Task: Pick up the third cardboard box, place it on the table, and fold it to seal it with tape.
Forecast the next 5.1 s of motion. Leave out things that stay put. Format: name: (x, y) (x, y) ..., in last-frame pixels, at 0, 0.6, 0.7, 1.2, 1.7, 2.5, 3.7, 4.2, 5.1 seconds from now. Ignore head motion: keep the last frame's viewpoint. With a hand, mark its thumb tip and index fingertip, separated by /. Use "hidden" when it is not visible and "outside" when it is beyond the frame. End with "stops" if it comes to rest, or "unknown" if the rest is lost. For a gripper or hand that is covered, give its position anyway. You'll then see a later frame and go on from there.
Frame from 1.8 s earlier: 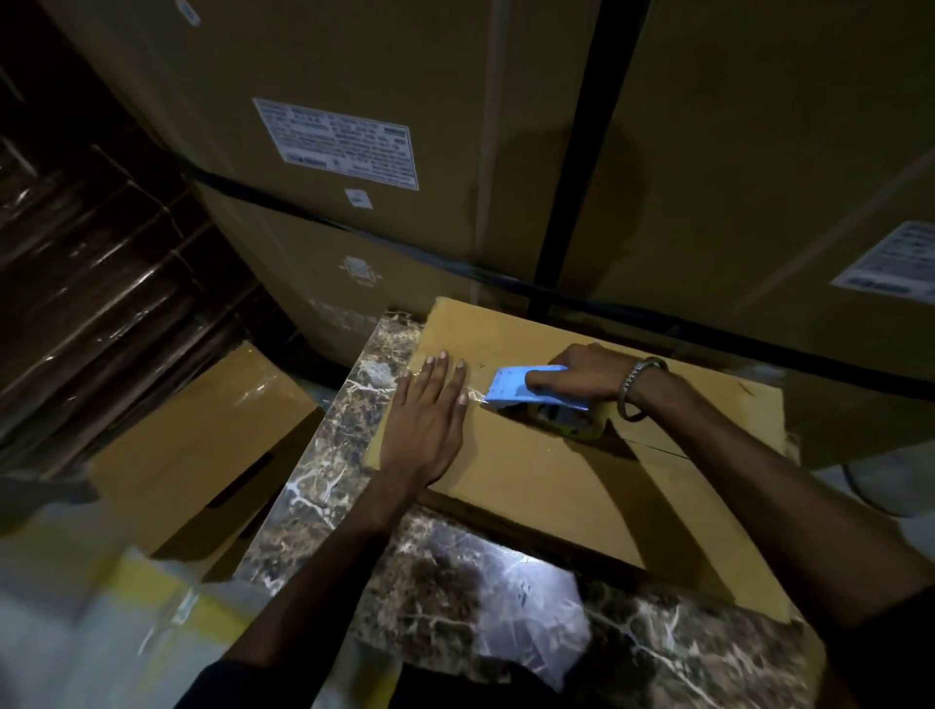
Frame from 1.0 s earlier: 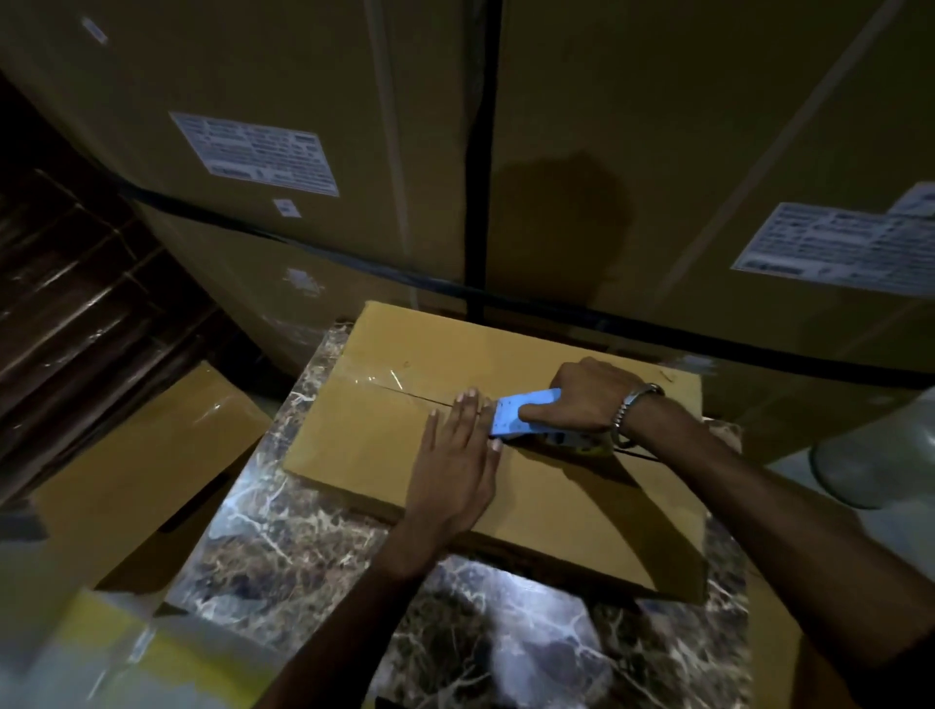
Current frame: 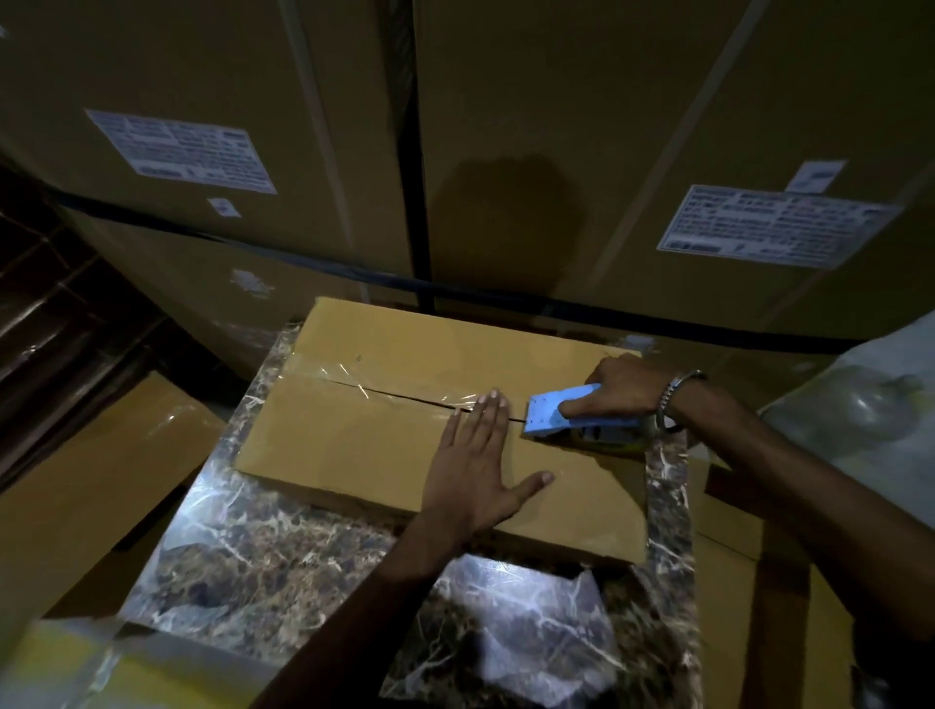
blue tape dispenser with roll: (579, 415) (663, 435) (665, 435) (727, 447) (738, 461) (667, 451) (648, 574) (684, 564) (628, 599)
left hand: (546, 470)/(500, 399) (589, 466)/(535, 409) (644, 493)/(593, 418) (655, 500)/(595, 419) (667, 501)/(635, 423) (669, 495)/(638, 424) (669, 504)/(666, 446) (553, 524)/(547, 477) (514, 473)/(504, 442)
right hand: (559, 406)/(596, 412) (641, 428)/(680, 435) (641, 424)/(670, 433) (714, 438)/(749, 455) (719, 454)/(771, 477) (654, 447)/(686, 447) (629, 590)/(643, 610) (678, 568)/(678, 580) (665, 490)/(668, 484)

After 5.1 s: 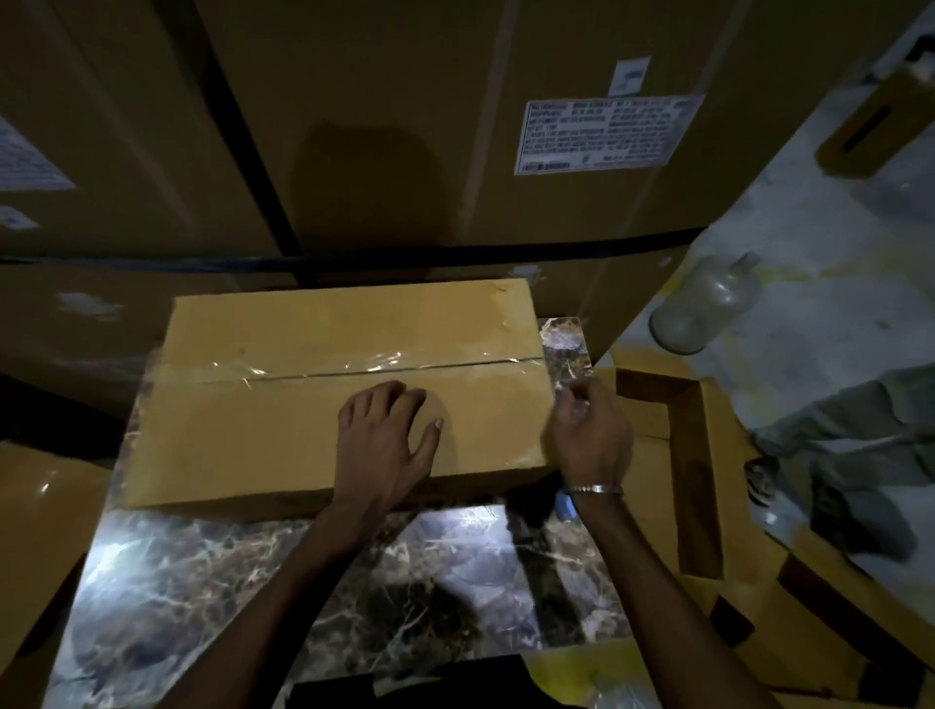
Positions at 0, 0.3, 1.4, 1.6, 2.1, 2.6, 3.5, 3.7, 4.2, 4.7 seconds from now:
long closed cardboard box: (348, 395) (351, 397) (337, 414) (329, 424) stops
blue tape dispenser with roll: (565, 506) (565, 506) (565, 506) (567, 495) (572, 469) (578, 467) (570, 441) (577, 441) (550, 417) (548, 378)
left hand: (432, 421)/(417, 396) (366, 408)/(344, 360) (166, 375)/(170, 394) (193, 392)/(136, 385) (466, 417)/(447, 382) (489, 445)/(448, 389) (530, 396)/(542, 392) (539, 400)/(548, 393) (500, 376)/(511, 369) (513, 284)/(511, 281)
right hand: (569, 395)/(571, 390) (361, 380)/(380, 344) (496, 329)/(532, 352) (523, 369)/(536, 372) (574, 476)/(584, 485) (564, 488)/(572, 493) (596, 404)/(565, 398) (606, 409)/(578, 392) (553, 399)/(544, 408) (551, 356)/(538, 376)

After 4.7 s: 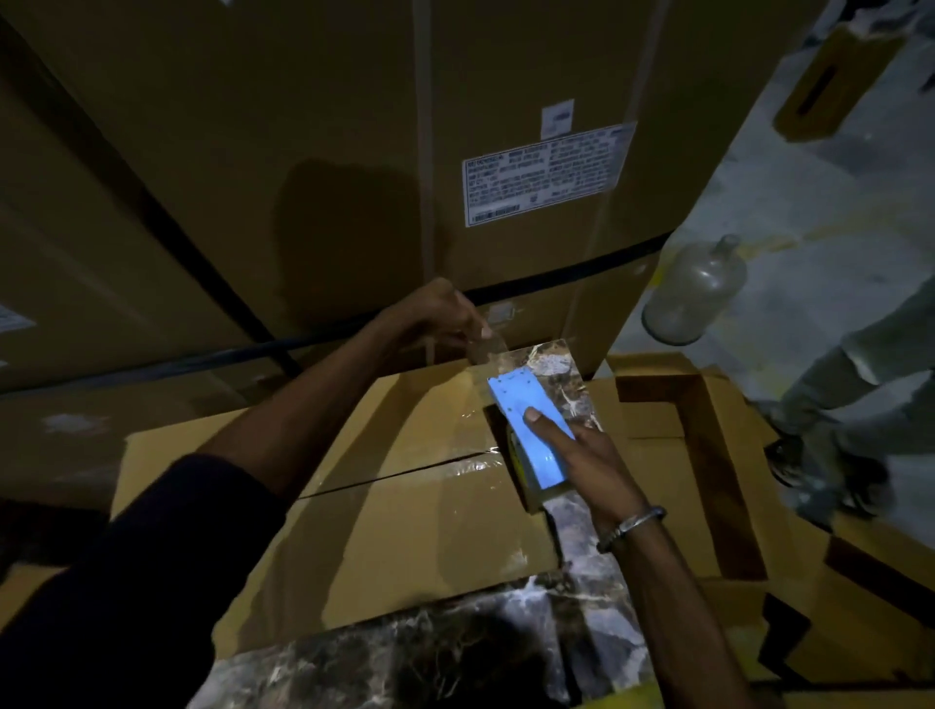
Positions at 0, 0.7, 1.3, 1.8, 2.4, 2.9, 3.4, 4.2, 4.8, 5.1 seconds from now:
blue tape dispenser with roll: (530, 434) (525, 401) (528, 406) (540, 469) (545, 475) (568, 541) (569, 544) (604, 683) (574, 684) (564, 681)
left hand: (482, 336)/(481, 332) (476, 347)/(483, 338) (493, 346)/(493, 353) (493, 341)/(491, 348) (505, 389)/(505, 386) (506, 388)/(504, 385) (524, 450)/(523, 451) (524, 450)/(524, 448) (561, 554)/(555, 553) (566, 562)/(558, 565)
right hand: (529, 413)/(522, 432) (513, 370)/(511, 398) (522, 377)/(515, 392) (522, 436)/(529, 474) (536, 438)/(547, 471) (546, 513)/(538, 526) (551, 507)/(557, 542) (585, 639)/(570, 630) (566, 638)/(560, 652) (567, 628)/(549, 643)

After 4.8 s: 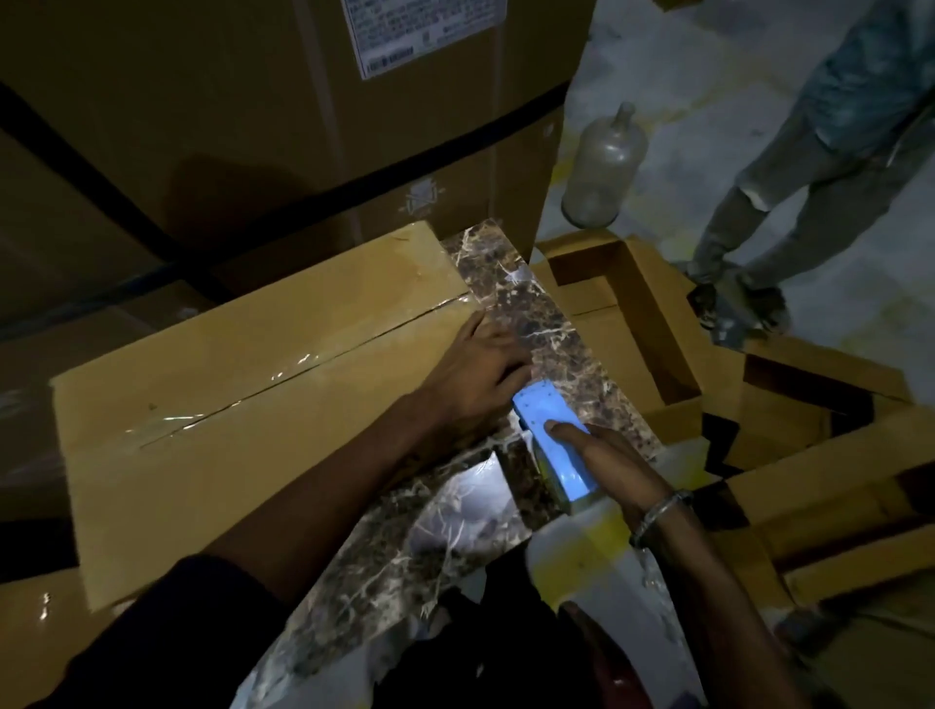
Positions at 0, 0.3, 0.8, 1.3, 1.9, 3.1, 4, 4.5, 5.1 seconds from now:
long closed cardboard box: (275, 405) (275, 405) (275, 405) (275, 405) (275, 405) (275, 405) (275, 405) (290, 398) (314, 376)
blue tape dispenser with roll: (557, 443) (548, 450) (542, 452) (537, 458) (587, 430) (598, 410) stops
left hand: (526, 365)/(521, 369) (532, 372)/(526, 380) (531, 360)/(519, 382) (537, 357)/(520, 384) (528, 384)/(516, 381) (418, 383)/(377, 340) (422, 377)/(378, 340) (211, 456)/(162, 437) (214, 501)/(150, 514)
right hand: (543, 420)/(541, 432) (544, 418)/(532, 439) (549, 413)/(533, 414) (551, 423)/(536, 423) (585, 413)/(598, 438) (447, 293)/(480, 282) (472, 319)/(490, 297) (481, 334)/(491, 338) (480, 234)/(514, 267)

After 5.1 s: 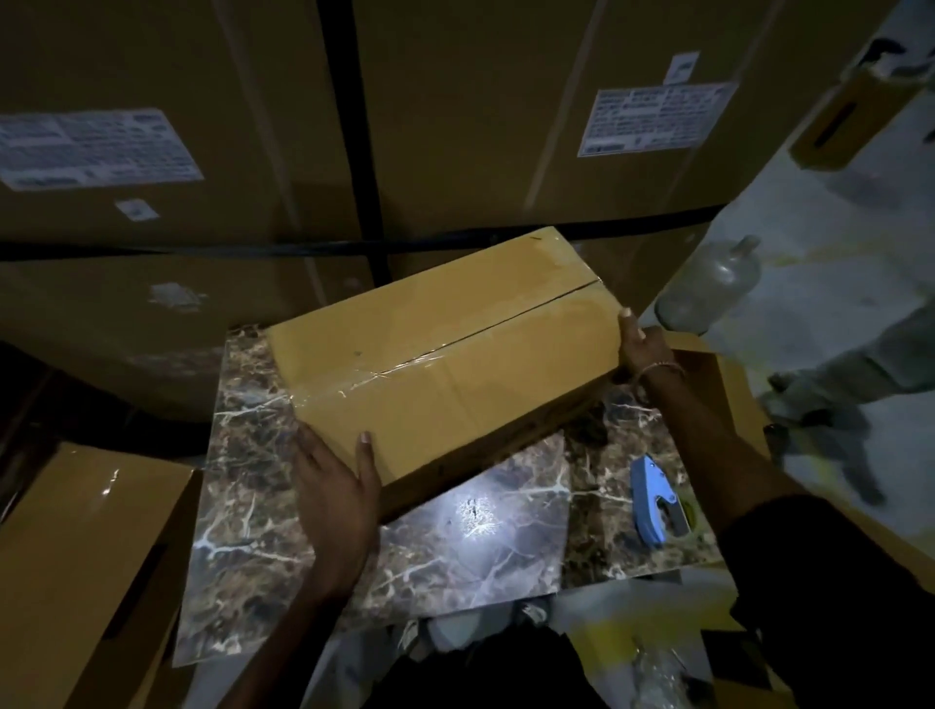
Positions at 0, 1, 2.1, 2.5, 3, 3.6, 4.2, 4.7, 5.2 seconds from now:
blue tape dispenser with roll: (659, 503) (634, 449) (380, 420) (314, 399) (282, 402) (279, 390) (283, 390) (282, 394) (313, 451)
left hand: (362, 435)/(305, 426) (594, 433)/(588, 428) (301, 377)/(327, 374) (269, 357)/(276, 354) (238, 312)/(248, 313) (275, 326)/(279, 328) stops
right hand: (631, 304)/(639, 341) (647, 457)/(664, 475) (366, 382)/(384, 412) (278, 375)/(289, 394) (244, 372)/(264, 410) (252, 361)/(261, 394) (253, 359)/(281, 388) (249, 359)/(272, 390) (278, 418)/(287, 451)

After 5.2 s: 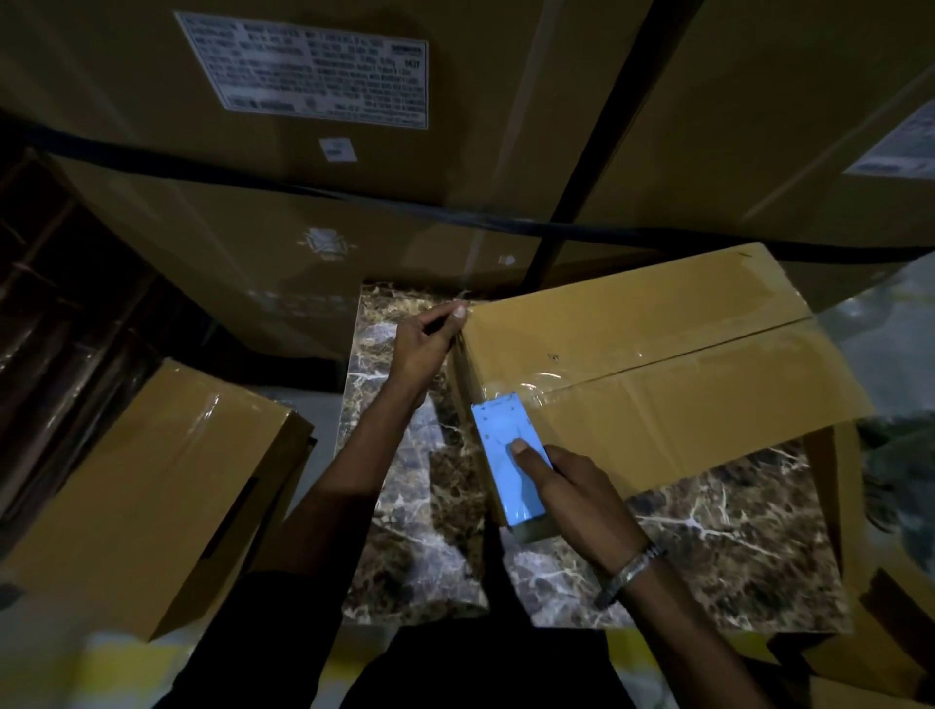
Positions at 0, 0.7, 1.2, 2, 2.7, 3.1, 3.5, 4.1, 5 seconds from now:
long closed cardboard box: (654, 380) (654, 380) (654, 380) (646, 396) (647, 401) (656, 410) (656, 410) (656, 410) (707, 408)
blue tape dispenser with roll: (513, 465) (521, 468) (563, 564) (572, 635) (548, 617) (549, 624) (539, 624) (654, 575) (751, 539)
left hand: (463, 314)/(463, 309) (480, 321)/(450, 301) (478, 317)/(441, 299) (528, 356)/(477, 325) (540, 387)/(497, 352) (564, 444)/(544, 403) (553, 443)/(543, 408) (570, 478)/(511, 430) (533, 495)/(496, 460)
right hand: (519, 439)/(510, 471) (521, 432)/(549, 482) (565, 548)/(546, 557) (580, 640)/(572, 648) (552, 615)/(548, 629) (554, 594)/(578, 666) (555, 589)/(530, 625) (667, 574)/(661, 587) (721, 563)/(747, 573)

